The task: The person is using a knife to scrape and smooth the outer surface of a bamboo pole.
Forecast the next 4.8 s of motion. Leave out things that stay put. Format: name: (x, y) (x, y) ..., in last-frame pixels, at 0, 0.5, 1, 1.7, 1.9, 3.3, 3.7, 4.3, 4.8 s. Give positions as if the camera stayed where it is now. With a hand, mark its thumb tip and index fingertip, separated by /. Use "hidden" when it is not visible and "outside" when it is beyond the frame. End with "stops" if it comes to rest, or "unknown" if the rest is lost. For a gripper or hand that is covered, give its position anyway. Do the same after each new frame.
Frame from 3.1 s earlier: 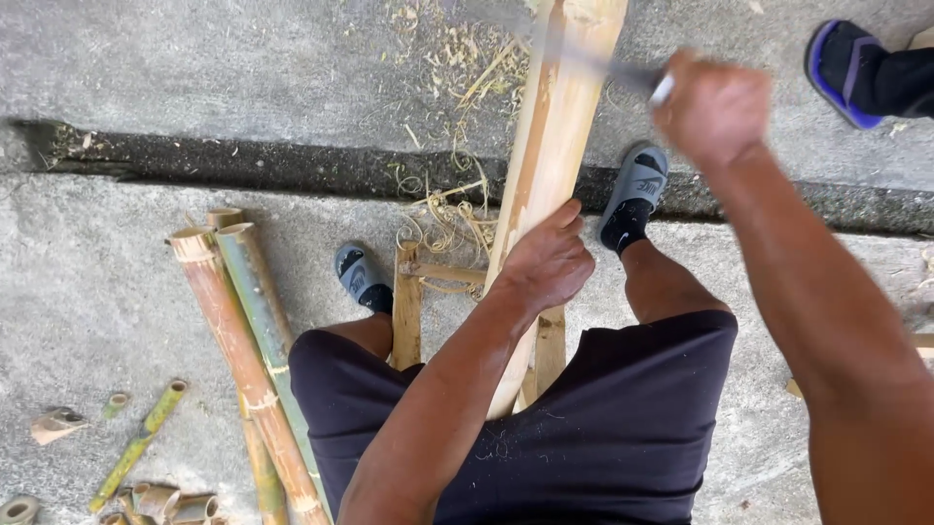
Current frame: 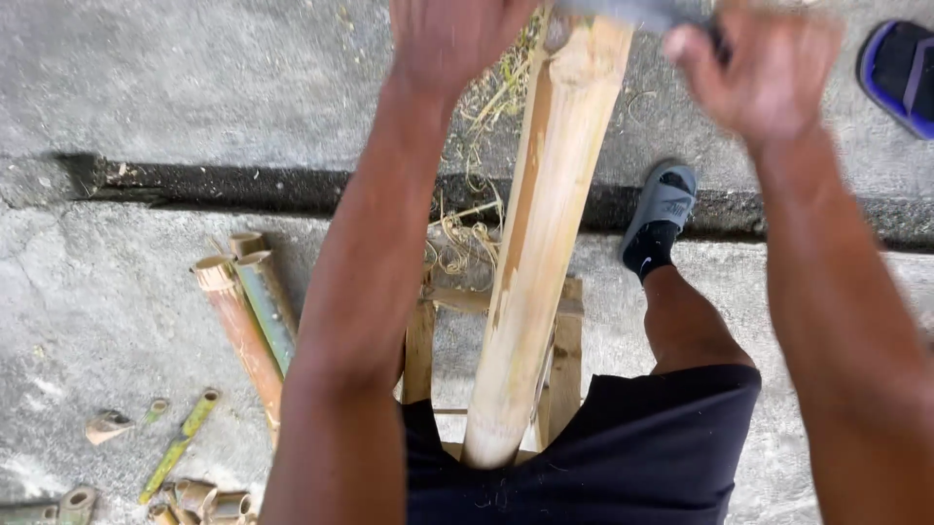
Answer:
long metal knife with dark handle: (628, 9) (590, 159) (567, 217) (648, 8) (597, 29) (593, 171) (584, 47) (549, 414) (610, 109)
right hand: (665, 132)/(707, 143) (661, 170)/(699, 184) (621, 242)/(674, 244) (746, 16)/(756, 27) (711, 34)/(734, 35) (695, 149)/(712, 156) (680, 48)/(716, 36) (619, 395)/(632, 404) (728, 107)/(754, 158)

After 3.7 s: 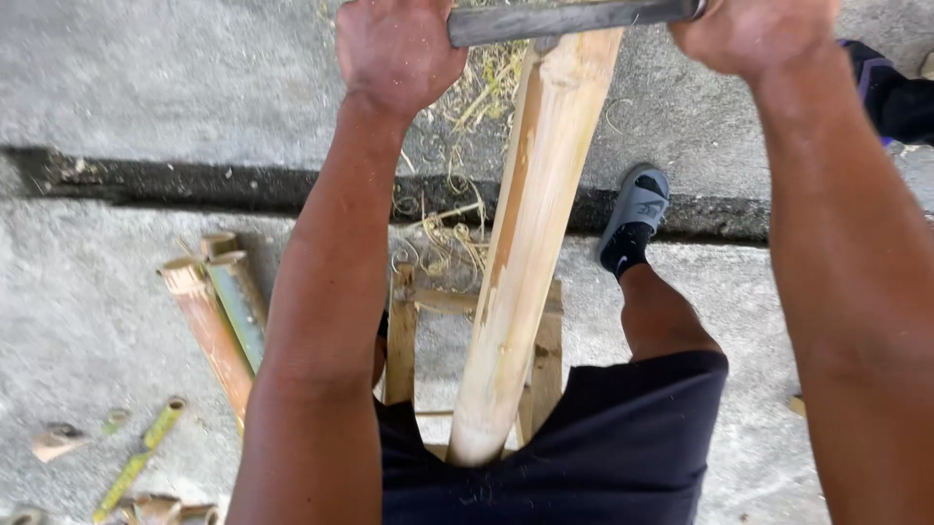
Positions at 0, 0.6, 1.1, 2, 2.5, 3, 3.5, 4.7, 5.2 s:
long metal knife with dark handle: (576, 17) (542, 381) (602, 78) (615, 110) (570, 198) (553, 253) (594, 123) (580, 233) (626, 73)
left hand: (458, 32)/(446, 11) (449, 345)/(434, 370) (483, 61)/(473, 53) (491, 96)/(469, 110) (477, 160)/(448, 172) (463, 229)/(432, 254) (481, 108)/(458, 107) (507, 202)/(474, 224) (531, 52)/(517, 35)
right hand: (666, 23)/(699, 12) (608, 362)/(620, 370) (710, 81)/(733, 129) (686, 119)/(713, 152) (649, 196)/(660, 225) (618, 255)/(636, 272) (670, 123)/(681, 157) (615, 241)/(619, 241) (708, 85)/(710, 128)

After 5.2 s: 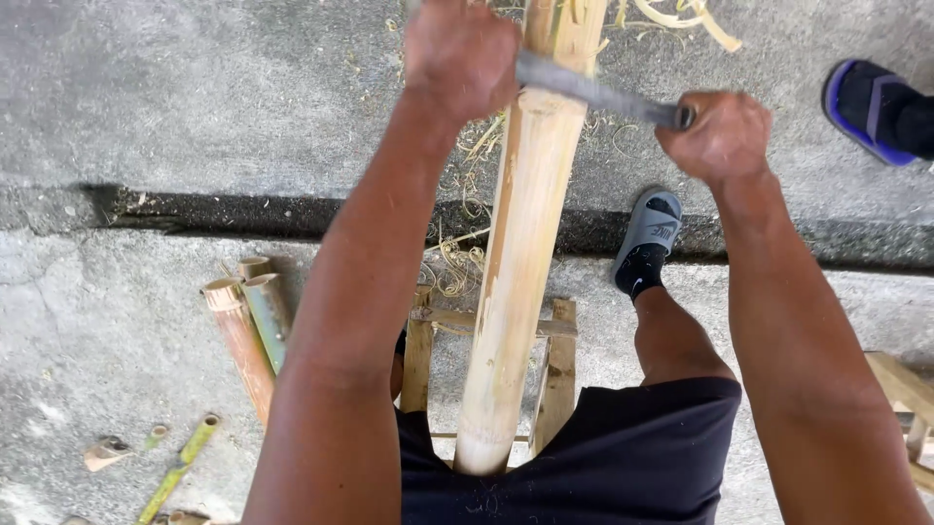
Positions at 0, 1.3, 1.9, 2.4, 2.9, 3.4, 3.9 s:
long metal knife with dark handle: (601, 93) (590, 145) (593, 199) (597, 298) (597, 395) (596, 407) (587, 428)
left hand: (508, 80)/(495, 66) (493, 176)/(471, 182) (506, 219)/(492, 214) (517, 305)/(499, 302) (519, 392)/(504, 382) (520, 397)/(507, 392) (507, 397)/(498, 398)
right hand: (687, 100)/(693, 139) (685, 123)/(715, 140) (681, 186)/(700, 198) (687, 302)/(704, 306) (679, 415)/(680, 409) (672, 426)/(676, 417) (660, 429)/(665, 426)

